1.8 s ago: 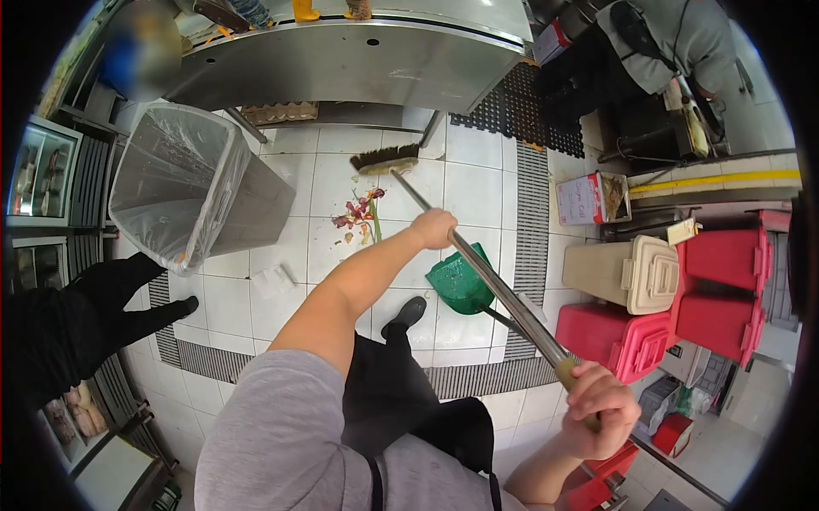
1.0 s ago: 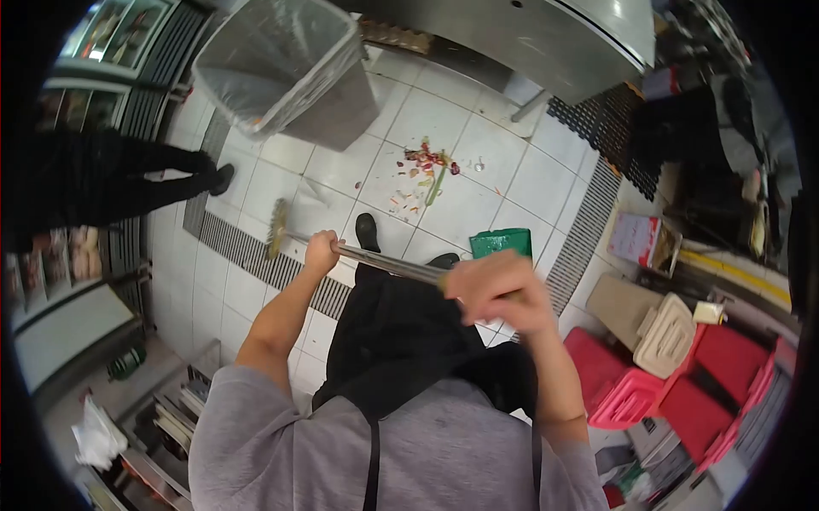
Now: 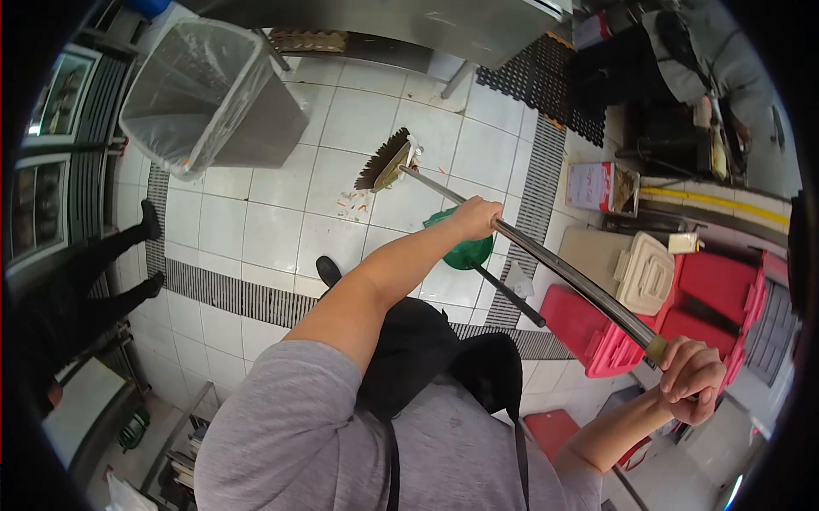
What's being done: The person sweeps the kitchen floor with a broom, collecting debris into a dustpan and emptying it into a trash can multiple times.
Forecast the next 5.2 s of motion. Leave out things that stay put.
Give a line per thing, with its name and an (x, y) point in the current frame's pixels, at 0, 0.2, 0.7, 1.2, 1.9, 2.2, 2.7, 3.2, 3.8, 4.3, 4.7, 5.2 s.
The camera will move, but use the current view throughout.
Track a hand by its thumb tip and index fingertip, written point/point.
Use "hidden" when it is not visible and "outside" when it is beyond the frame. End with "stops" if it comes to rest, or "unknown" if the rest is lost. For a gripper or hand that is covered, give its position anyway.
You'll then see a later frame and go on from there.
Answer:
broom with metal handle: (502, 227) (535, 255) (583, 336) (353, 272) (406, 239) (266, 295) (197, 320) (172, 319) (245, 285) (316, 286) (508, 317) (527, 310)
left hand: (503, 222)/(491, 219) (526, 249)/(517, 243) (563, 331)/(557, 324) (347, 264)/(340, 270) (453, 210)/(438, 219) (301, 277)/(295, 276) (228, 302)/(225, 304) (209, 294)/(208, 300) (327, 257)/(324, 255) (336, 270)/(334, 269) (489, 306)/(487, 303) (498, 299)/(495, 296)
right hand: (704, 389)/(686, 392) (703, 418)/(688, 419) (701, 507)/(696, 507) (599, 212)/(578, 229) unknown

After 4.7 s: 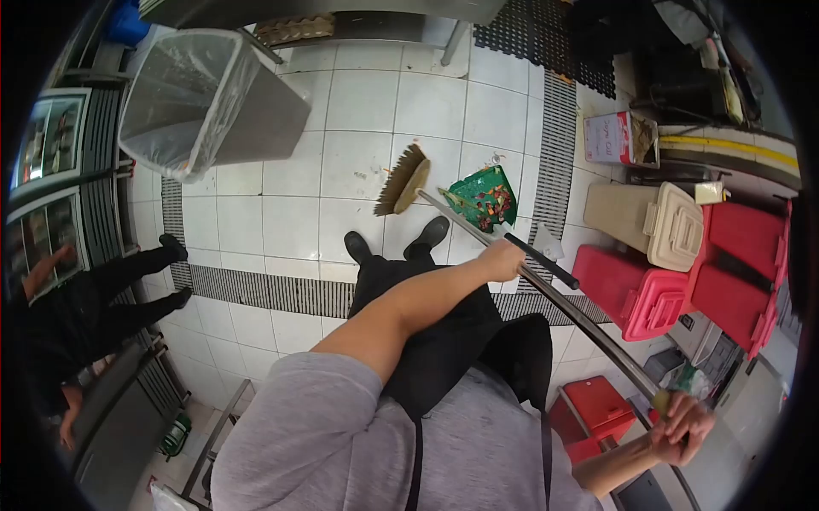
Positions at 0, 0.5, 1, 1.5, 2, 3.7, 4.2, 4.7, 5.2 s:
broom with metal handle: (532, 277) (553, 268) (500, 250) (453, 223) (451, 248) (438, 65) (555, 122) (564, 145) (417, 58)
left hand: (513, 268)/(511, 266) (523, 261)/(519, 258) (461, 248)/(457, 244) (432, 228)/(430, 228) (457, 249)/(448, 253) (419, 100)/(414, 96) (491, 132)/(500, 132) (510, 159)/(509, 151) (391, 91)/(385, 87)
right hand: (698, 426)/(691, 428) (683, 416)/(676, 417) (692, 324)/(695, 303) (664, 235)/(650, 227) (775, 191)/(766, 200) (703, 139)/(687, 144) unknown

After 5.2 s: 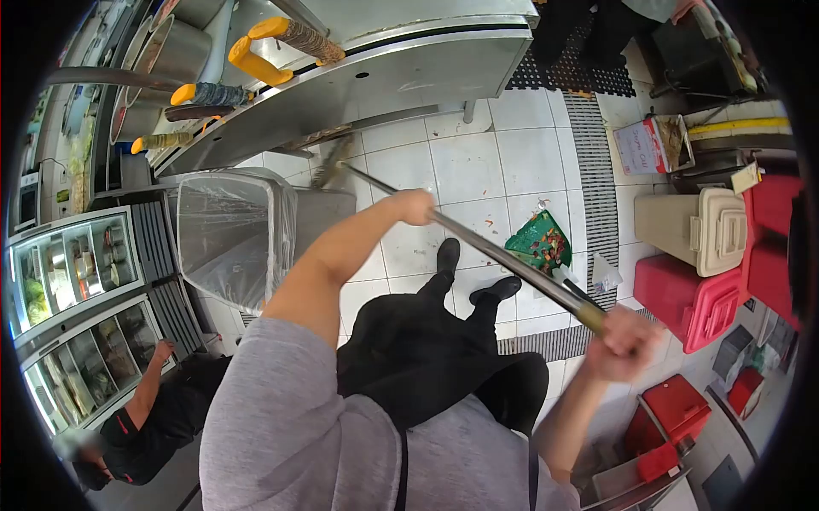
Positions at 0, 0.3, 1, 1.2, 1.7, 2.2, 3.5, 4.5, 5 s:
broom with metal handle: (445, 222) (391, 205) (522, 335) (506, 265) (572, 372) (545, 267) (547, 266) (609, 391) (594, 411)
green dustpan with black handle: (541, 247) (541, 247) (541, 247) (541, 247) (541, 247) (541, 247) (543, 261) (562, 274) (562, 274)
left hand: (430, 219)/(423, 214) (385, 203)/(378, 194) (513, 292)/(500, 290) (482, 217)/(474, 216) (544, 319)/(530, 312) (506, 237)/(504, 234) (534, 264)/(526, 260) (589, 352)/(584, 352) (575, 367)/(575, 365)
right hand: (649, 338)/(630, 341) (497, 290)/(492, 292) unknown

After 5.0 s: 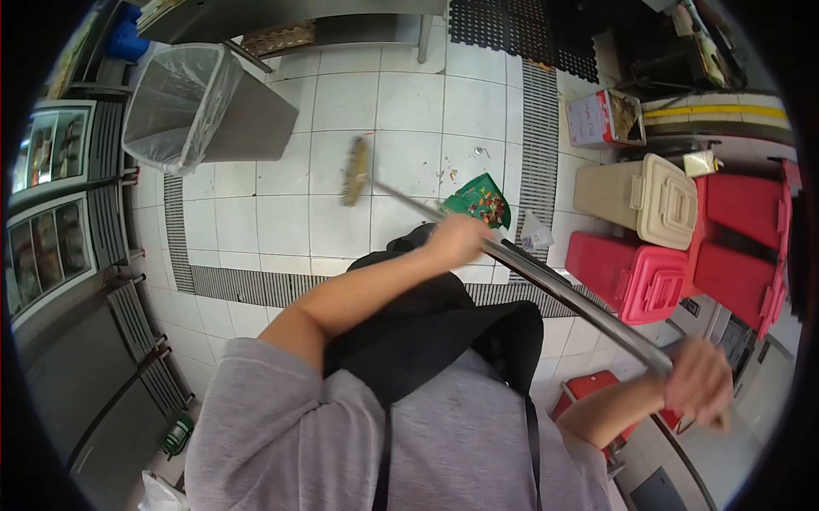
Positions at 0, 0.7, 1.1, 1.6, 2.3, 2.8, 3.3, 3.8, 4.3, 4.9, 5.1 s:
broom with metal handle: (499, 253) (541, 242) (491, 221) (504, 214) (516, 222) (571, 257) (539, 293) (435, 178) (524, 281) (476, 250) (515, 290)
left hand: (480, 238)/(480, 237) (540, 240)/(524, 242) (487, 214)/(469, 218) (495, 222)/(494, 220) (478, 235)/(482, 231) (527, 260)/(529, 250) (490, 299)/(488, 287) (408, 189)/(400, 182) (500, 290)/(488, 279) (452, 250)/(443, 244) (486, 289)/(485, 284)
right hand: (713, 416)/(695, 410) (745, 403)/(732, 399) (742, 417)/(728, 414) (747, 350)/(724, 352) (699, 385)/(674, 380) outside outside (612, 377)/(577, 360) unknown

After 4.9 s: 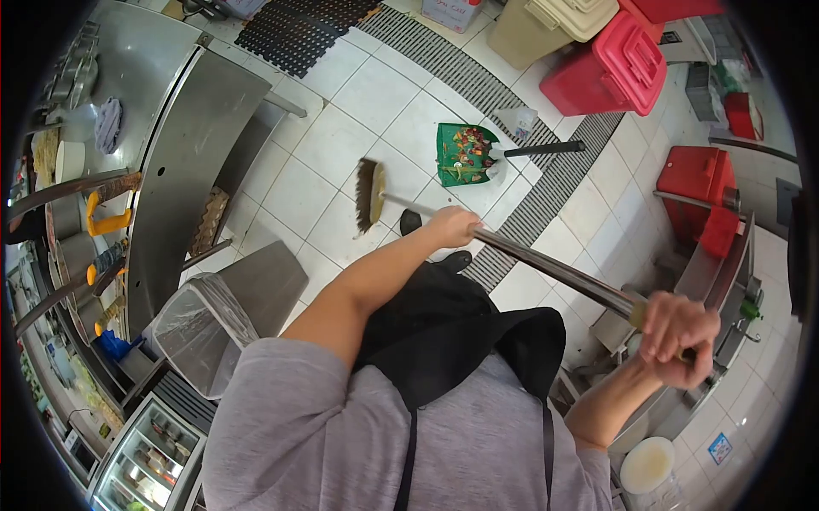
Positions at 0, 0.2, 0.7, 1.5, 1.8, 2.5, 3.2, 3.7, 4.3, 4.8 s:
broom with metal handle: (490, 239) (544, 237) (529, 223) (462, 190) (507, 235) (634, 279) (643, 276) (496, 228) (451, 464) (446, 476)
green dustpan with black handle: (470, 155) (470, 155) (470, 155) (490, 157) (525, 178) (531, 201) (531, 201) (531, 201) (503, 202) (193, 364)
left hand: (479, 229)/(468, 231) (528, 229)/(524, 226) (489, 219)/(485, 218) (470, 225)/(458, 238) (511, 255)/(502, 263) (601, 252)/(597, 252) (608, 243)/(605, 239) (525, 215)/(518, 218) (433, 463)/(449, 458) (433, 475)/(442, 466)
right hand: (706, 351)/(685, 343) (716, 419)/(705, 403) (747, 275)/(753, 250) (582, 174)/(585, 168) (616, 198)/(620, 193) (751, 330)/(742, 316) (744, 350)/(739, 340) (630, 199)/(631, 190) (591, 245)/(594, 244) (486, 401)/(465, 388)

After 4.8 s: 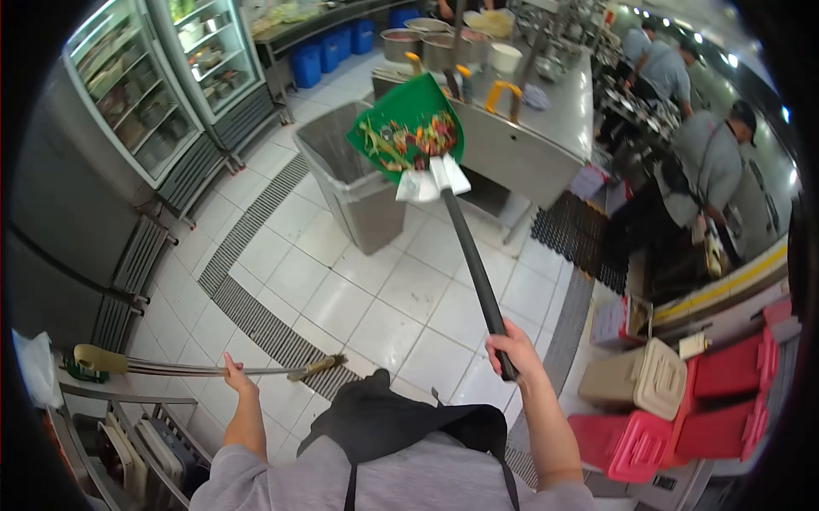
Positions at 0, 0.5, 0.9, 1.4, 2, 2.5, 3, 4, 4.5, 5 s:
broom with metal handle: (220, 372) (216, 388) (212, 381) (211, 374) (221, 342) (319, 287) (345, 346) (460, 505) (464, 445) (553, 430)
green dustpan with black handle: (416, 132) (363, 152) (348, 98) (374, 105) (373, 119) (477, 373) (457, 482) (457, 456) stops
left hand: (224, 354)/(235, 367) (224, 368)/(233, 379) (221, 362)/(229, 373) (222, 356)/(229, 369) (242, 333)/(244, 346) (337, 304)/(326, 312) (362, 363)/(351, 370) (449, 476)/(446, 473) (439, 431)/(435, 423) (520, 438)/(520, 432)
right hand: (487, 340)/(486, 325) (383, 274)/(390, 271) (377, 263)/(384, 261) (383, 281)/(388, 279) (407, 317)/(410, 317) (434, 480)/(436, 482) outside outside outside outside/(624, 505)

